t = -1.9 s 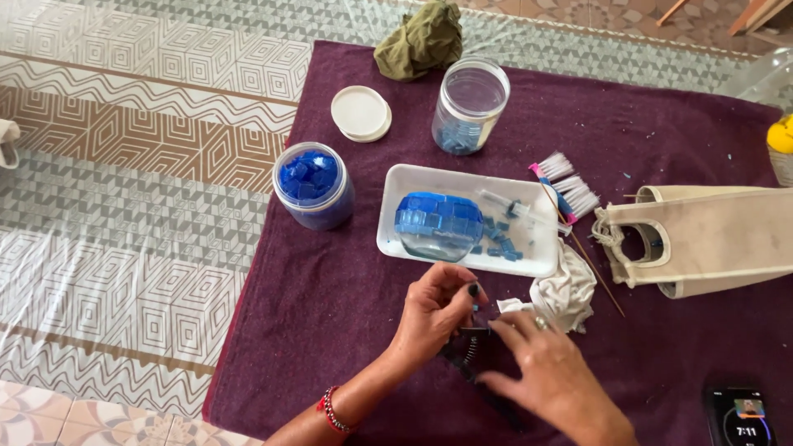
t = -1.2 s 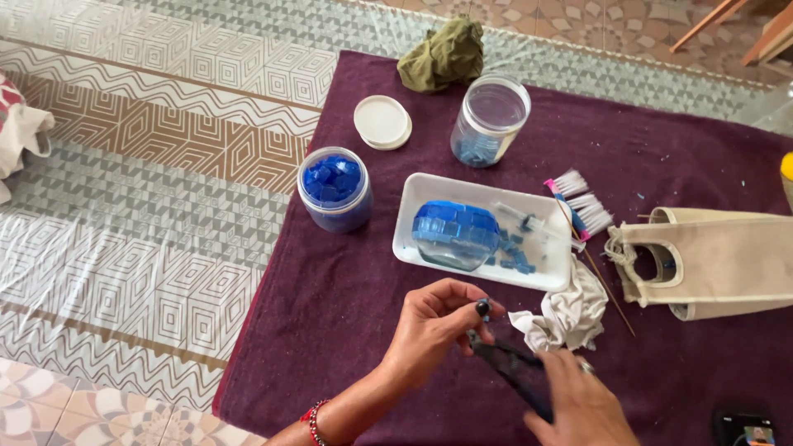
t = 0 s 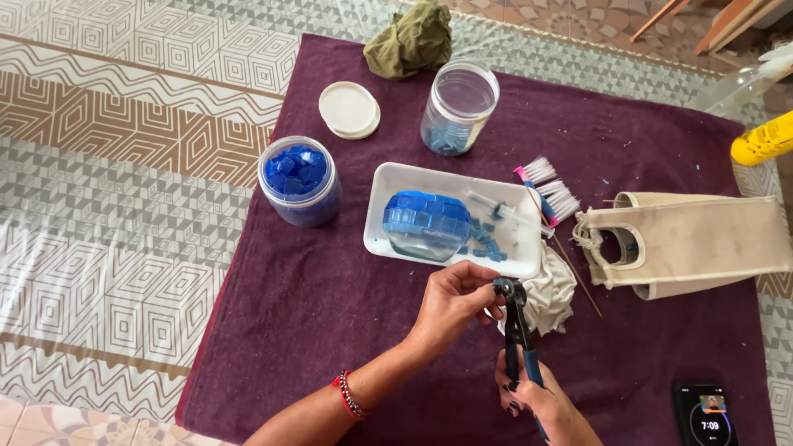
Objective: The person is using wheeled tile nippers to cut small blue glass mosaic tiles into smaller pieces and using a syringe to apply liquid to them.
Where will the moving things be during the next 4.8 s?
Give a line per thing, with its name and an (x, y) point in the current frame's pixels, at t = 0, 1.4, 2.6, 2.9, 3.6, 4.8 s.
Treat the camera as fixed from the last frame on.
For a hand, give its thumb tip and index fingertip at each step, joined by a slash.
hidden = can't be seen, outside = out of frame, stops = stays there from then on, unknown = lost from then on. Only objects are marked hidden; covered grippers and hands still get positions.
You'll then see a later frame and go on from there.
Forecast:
right hand: (515, 379)/(495, 371) (516, 388)/(493, 365) (504, 390)/(498, 382) (515, 400)/(498, 381) (509, 391)/(494, 378) (513, 396)/(492, 377)

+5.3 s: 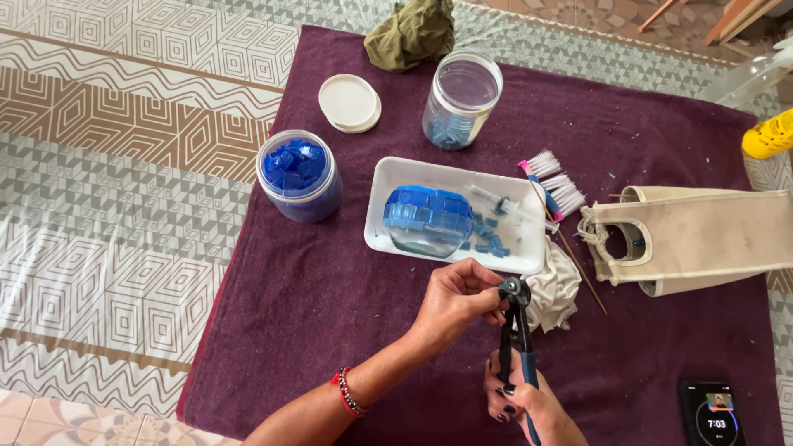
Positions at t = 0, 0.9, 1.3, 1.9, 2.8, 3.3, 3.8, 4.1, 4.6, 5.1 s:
black wheeled tile nippers: (517, 330) (518, 330) (516, 329) (521, 328) (522, 354) (482, 362) stops
small light blue glass tile: (504, 287) (505, 286) (503, 287) (507, 286) (505, 279) (496, 291) (455, 296) (424, 268) (436, 237) (430, 232)
left hand: (502, 294)/(498, 287) (503, 293)/(498, 286) (503, 292)/(496, 288) (508, 293)/(504, 283) (496, 278)/(507, 270) (488, 293)/(493, 292) (443, 293)/(446, 300) (417, 265)/(418, 275) (420, 270)/(364, 225) (430, 261)/(396, 195)
right hand: (508, 388)/(489, 373) (510, 392)/(498, 376) (506, 389)/(486, 370) (514, 388)/(502, 374) (527, 389)/(534, 338) (491, 397)/(502, 330) (479, 331)/(481, 324) (426, 282)/(428, 277) (438, 252)/(444, 246) (430, 235)/(434, 236)

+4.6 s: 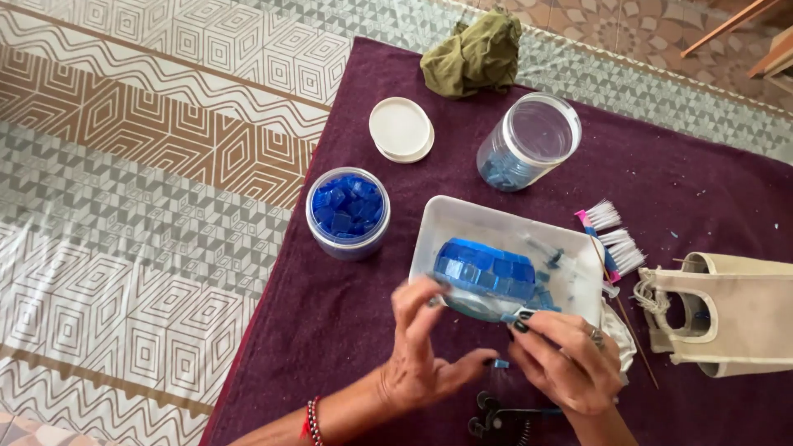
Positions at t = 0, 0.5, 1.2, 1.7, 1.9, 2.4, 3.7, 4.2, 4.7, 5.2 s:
small light blue glass tile: (509, 317) (500, 306) (497, 305) (496, 305) (496, 304) hidden hidden hidden hidden hidden
left hand: (491, 355)/(437, 304) (491, 332)/(461, 256) (485, 318)/(473, 262) (486, 317)/(474, 264) (486, 317)/(473, 263) (489, 317)/(459, 242) (539, 402)/(556, 397) (554, 370)/(575, 371) (558, 399)/(571, 396) (556, 397)/(570, 391)
right hand: (510, 335)/(519, 330) (500, 310)/(505, 312) (499, 304)/(501, 305) (500, 303)/(504, 304) (500, 304)/(502, 303) (496, 359)/(503, 322) (590, 343)/(579, 325) (570, 316)/(536, 280) (561, 305)/(559, 285) (543, 298)/(547, 288)

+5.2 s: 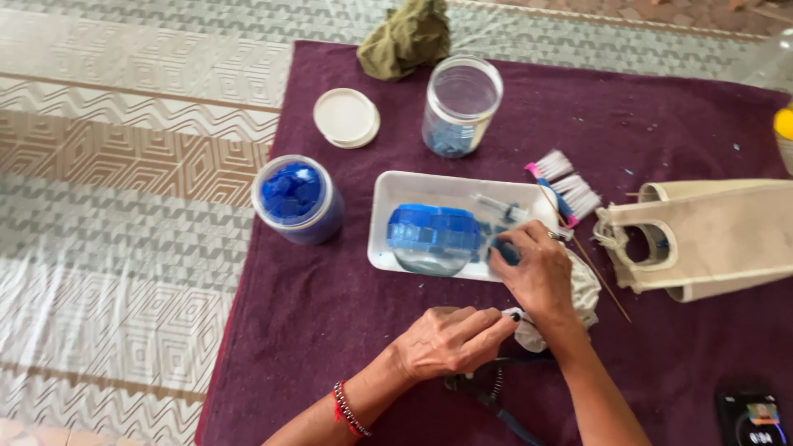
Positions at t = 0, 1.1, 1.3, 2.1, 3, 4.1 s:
black wheeled tile nippers: (496, 384) (496, 384) (496, 384) (496, 384) (496, 384) (509, 360)
left hand: (499, 330)/(510, 322) (490, 305)/(489, 304) (489, 312)/(483, 296) (478, 307)/(490, 283) (488, 306)/(489, 292) (479, 308)/(484, 301)
right hand: (496, 249)/(498, 239) (500, 310)/(495, 298) (520, 260)/(502, 235) (489, 239)/(484, 230) (518, 251)/(518, 255) (521, 397)/(518, 337)

